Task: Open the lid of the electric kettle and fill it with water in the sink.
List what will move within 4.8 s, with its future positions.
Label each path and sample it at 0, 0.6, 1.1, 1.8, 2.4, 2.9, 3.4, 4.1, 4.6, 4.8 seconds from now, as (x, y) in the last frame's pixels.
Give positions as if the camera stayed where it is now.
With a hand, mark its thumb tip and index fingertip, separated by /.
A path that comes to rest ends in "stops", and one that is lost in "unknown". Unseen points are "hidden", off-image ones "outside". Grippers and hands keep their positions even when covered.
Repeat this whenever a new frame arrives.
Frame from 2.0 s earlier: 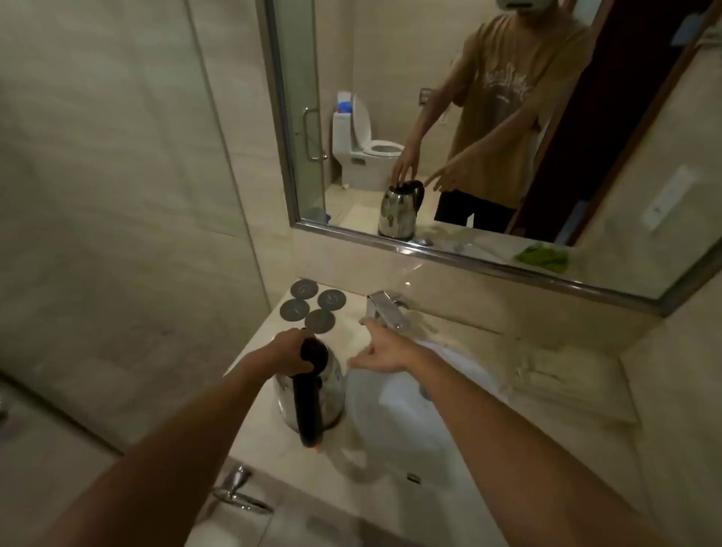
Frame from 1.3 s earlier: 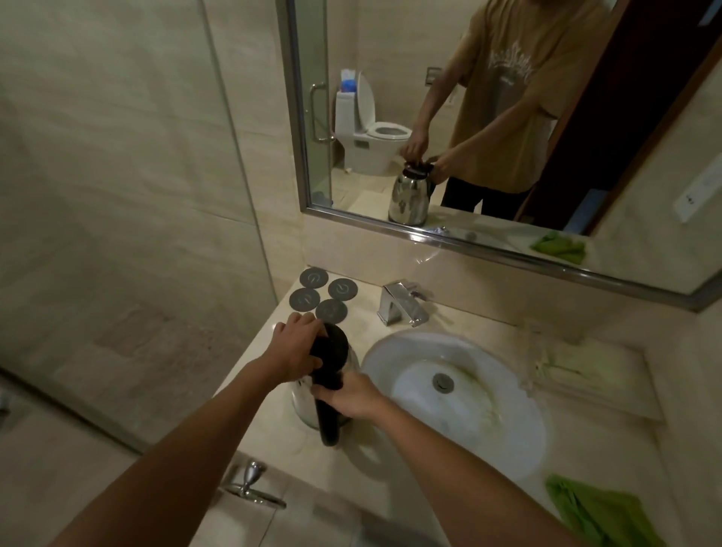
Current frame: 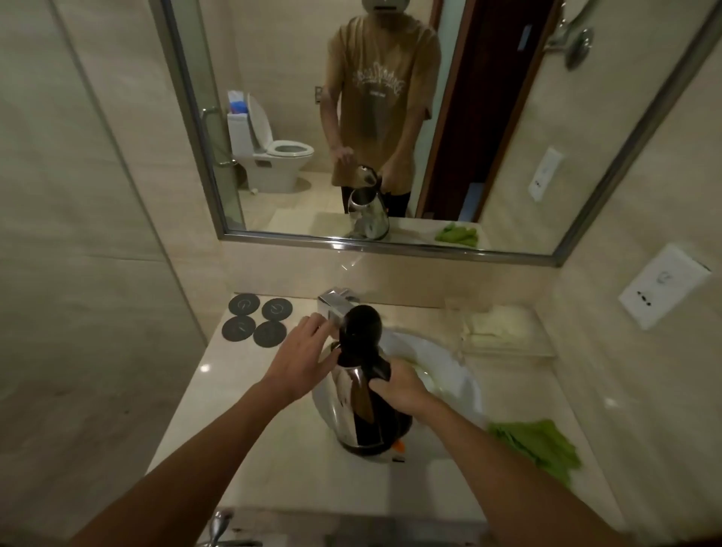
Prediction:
steel electric kettle with black lid and handle: (368, 400) (383, 381) (374, 362) stops
left hand: (341, 350)/(339, 333) (347, 319)/(346, 321) (361, 298)/(360, 302) (363, 294)/(359, 295) (359, 295)/(361, 297) (363, 355)/(355, 348) (363, 352)/(358, 341) (358, 357)/(350, 342) (358, 355)/(345, 337) (358, 355)/(345, 337)
right hand: (368, 384)/(371, 377) (390, 371)/(391, 363) (386, 358)/(392, 354) (386, 352)/(389, 353) (385, 353)/(386, 350) (383, 351)/(383, 345) stops

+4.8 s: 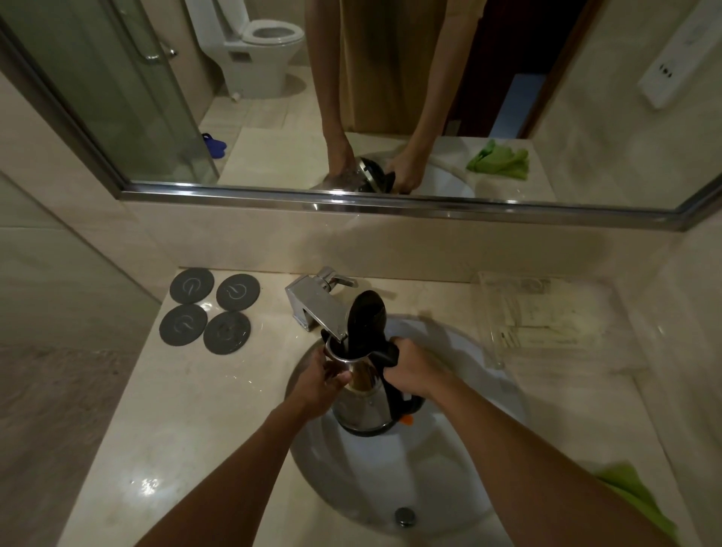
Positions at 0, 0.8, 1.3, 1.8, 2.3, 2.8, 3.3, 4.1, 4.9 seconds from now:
left hand: (349, 374)/(331, 341) (348, 378)/(331, 344) (345, 380)/(332, 347) (352, 385)/(332, 349) stops

